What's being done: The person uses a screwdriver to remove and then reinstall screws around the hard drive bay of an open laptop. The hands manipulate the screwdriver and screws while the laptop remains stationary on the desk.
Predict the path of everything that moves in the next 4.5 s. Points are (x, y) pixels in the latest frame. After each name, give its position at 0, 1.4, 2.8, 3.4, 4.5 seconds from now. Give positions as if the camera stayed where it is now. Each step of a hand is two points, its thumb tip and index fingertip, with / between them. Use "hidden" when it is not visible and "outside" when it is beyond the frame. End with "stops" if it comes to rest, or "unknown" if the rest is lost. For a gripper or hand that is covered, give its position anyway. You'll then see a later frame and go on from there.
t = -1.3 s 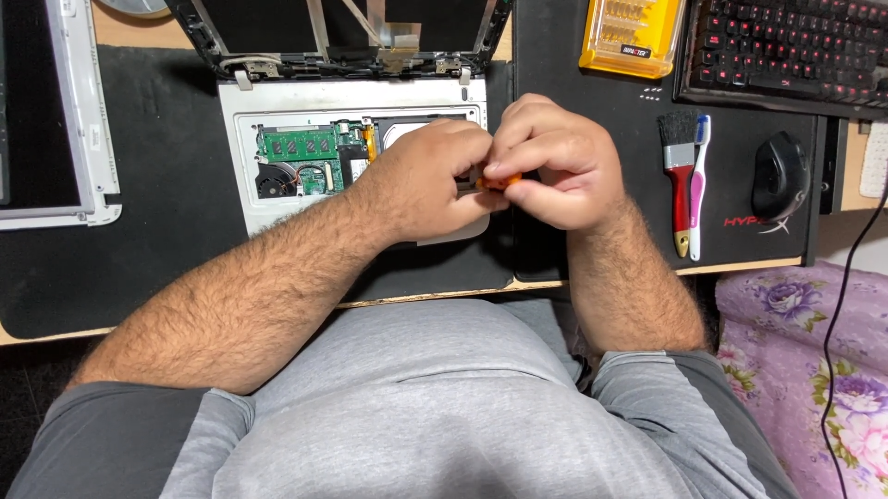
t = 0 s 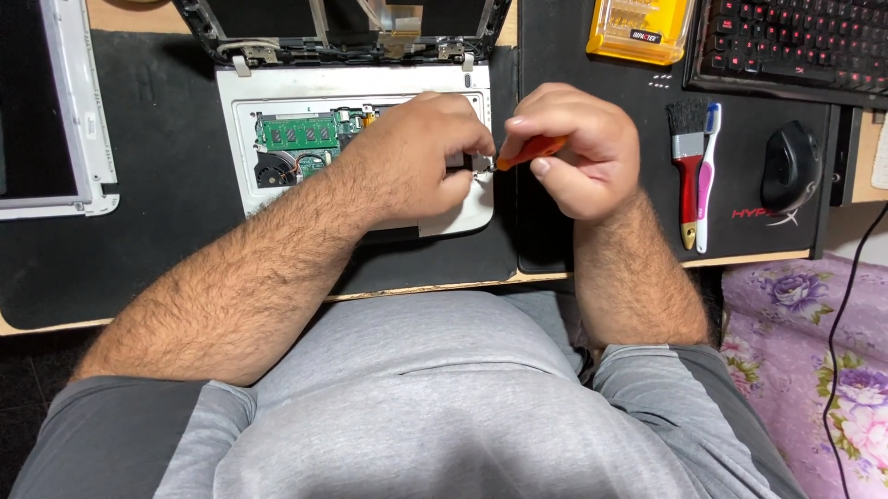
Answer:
orange-handled screwdriver: (529, 151) (528, 149) outside outside (497, 75)
left hand: (459, 173)/(486, 155) (494, 143)/(493, 146) (491, 174)/(474, 163) (489, 171)/(475, 161) (241, 36)/(262, 33)
right hand: (530, 158)/(508, 129) (489, 137)/(496, 138) outside outside (502, 52)/(511, 43)

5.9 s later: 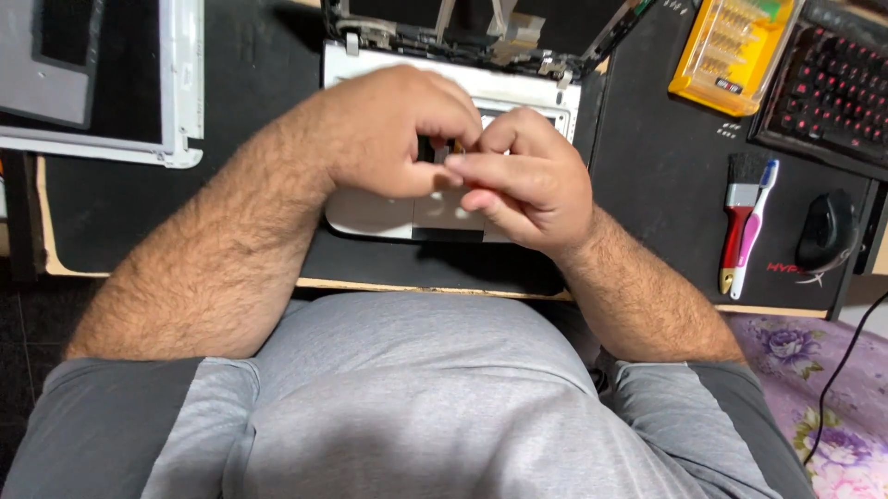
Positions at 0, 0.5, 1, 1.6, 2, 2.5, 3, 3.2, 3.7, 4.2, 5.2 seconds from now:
left hand: (457, 183)/(472, 165) (462, 180)/(471, 183) (498, 199)/(480, 179) (488, 201)/(473, 174) (486, 199)/(467, 181) (474, 190)/(457, 182) (472, 197)/(472, 181) (465, 197)/(459, 178) (469, 189)/(469, 179) (482, 196)/(469, 175) (468, 199)/(459, 180)
right hand: (469, 200)/(457, 160) (493, 186)/(472, 179) (479, 198)/(467, 180) (477, 202)/(465, 190) (493, 210)/(464, 181) (497, 190)/(460, 180) (491, 191)/(463, 187) (505, 189)/(461, 195) (479, 200)/(476, 202) (472, 202)/(465, 188) (487, 201)/(465, 175)

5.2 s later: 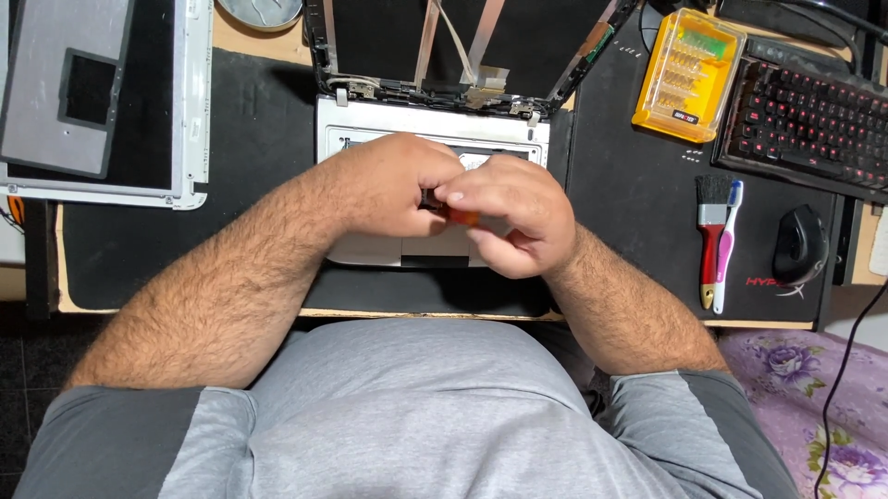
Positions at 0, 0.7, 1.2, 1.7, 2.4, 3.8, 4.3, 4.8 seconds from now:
orange-handled screwdriver: (461, 215) (455, 213) (461, 205) (467, 197) (520, 187) (509, 190) (676, 64) (683, 56)
left hand: (451, 226)/(442, 209) (452, 223)/(441, 203) (454, 223)/(438, 209) (423, 205)/(432, 191) (463, 199)/(447, 200) (474, 182)/(472, 179) (461, 176)/(463, 175) (458, 176)/(460, 172)
right hand: (464, 226)/(443, 203) (459, 226)/(438, 207) (462, 215)/(437, 207) (467, 205)/(459, 178) (521, 190)/(518, 183) (481, 177)/(481, 173) (659, 62)/(662, 56) (645, 59)/(656, 57)

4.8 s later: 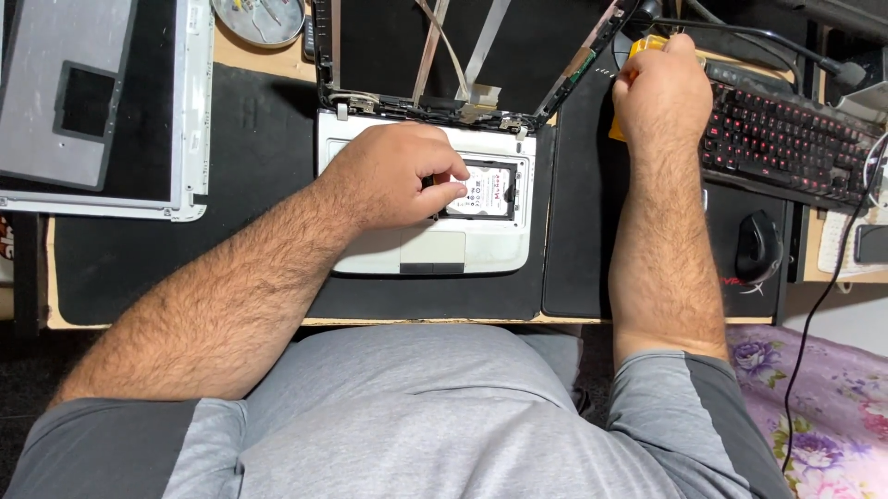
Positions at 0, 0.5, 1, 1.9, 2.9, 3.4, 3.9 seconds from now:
orange-handled screwdriver: (655, 79) (661, 72) (666, 65) (471, 200) (398, 198) (426, 190) (399, 192)
white partly disassembled laptop: (427, 137) (427, 137) (427, 137) (427, 137) (436, 151) stops
left hand: (459, 187)/(459, 184) (460, 192)/(461, 184) (461, 192)/(462, 183) (340, 117)/(348, 119) (318, 111)/(323, 99) (317, 122)/(330, 111) (325, 122)/(337, 108)
right hand: (621, 80)/(630, 79) (627, 75)/(630, 79) (660, 66)/(656, 64) (490, 180)/(492, 165) (410, 200)/(393, 187) (431, 195)/(433, 174) (409, 192)/(394, 178)

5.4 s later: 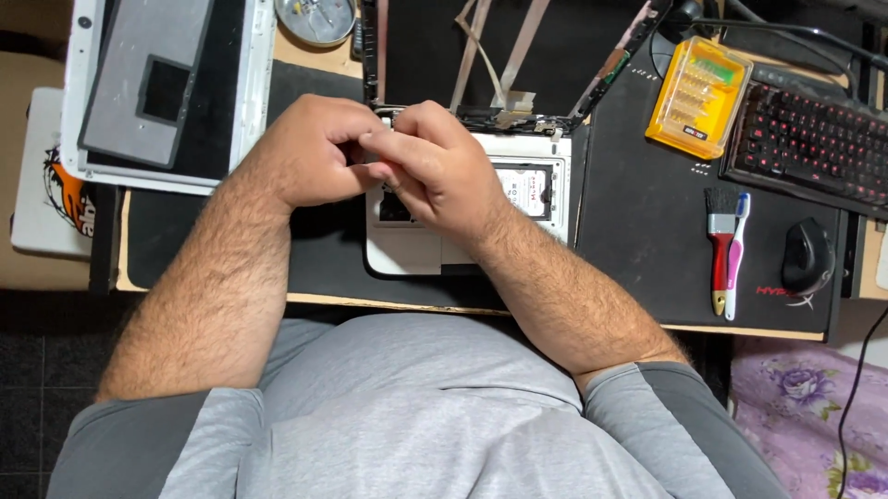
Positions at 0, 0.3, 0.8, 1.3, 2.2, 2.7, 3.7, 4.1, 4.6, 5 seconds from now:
left hand: (403, 171)/(376, 167) (398, 164)/(387, 149) (394, 170)/(378, 162) (385, 174)/(371, 164) (406, 171)/(379, 164) (393, 167)/(384, 165) (395, 160)/(370, 161) (402, 165)/(373, 160) (403, 173)/(371, 164) (394, 170)/(389, 169)
right hand: (378, 167)/(366, 134) (375, 151)/(374, 128) (370, 156)/(361, 144) (377, 174)/(358, 162) (387, 167)/(376, 148) (396, 154)/(374, 141) (380, 169)/(376, 160) (389, 157)/(383, 155) (381, 171)/(377, 153) (403, 152)/(371, 138)

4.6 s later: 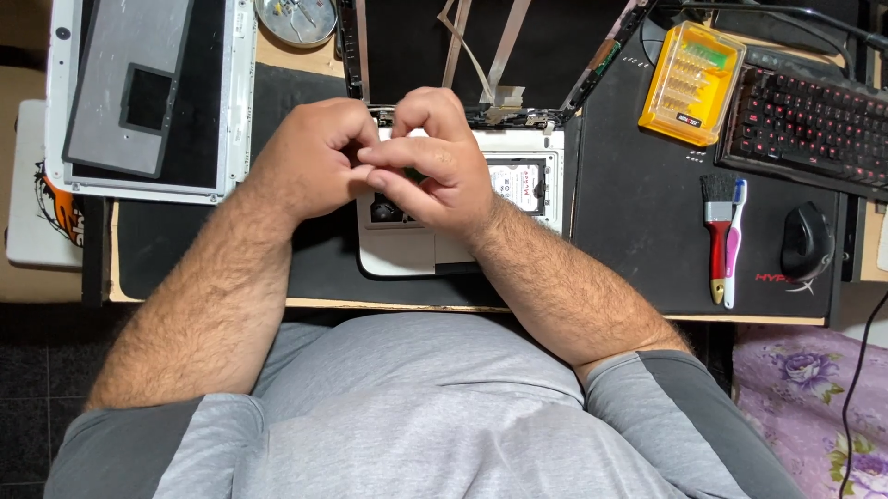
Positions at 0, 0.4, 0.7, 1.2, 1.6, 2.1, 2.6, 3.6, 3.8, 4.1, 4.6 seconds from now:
orange-handled screwdriver: (379, 151) (378, 158) (386, 167) (379, 151) (383, 141) (399, 134) (418, 141) (405, 183) (424, 188) (678, 105) (669, 62)
left hand: (393, 172)/(359, 164) (382, 169)/(378, 169) (389, 163)/(364, 155) (378, 166)/(362, 162) (354, 170)/(354, 160) (364, 176)/(378, 156) (383, 163)/(379, 165) (392, 179)/(373, 178) (385, 156)/(377, 152) (362, 100)/(347, 124) (370, 103)/(353, 125)
right hand: (368, 172)/(363, 154) (389, 152)/(356, 139) (366, 173)/(358, 144) (381, 161)/(366, 134) (392, 146)/(369, 109) (420, 132)/(401, 100) (432, 148)/(417, 130) (379, 172)/(379, 170) (426, 168)/(412, 177) (659, 80)/(646, 97) (650, 54)/(648, 50)

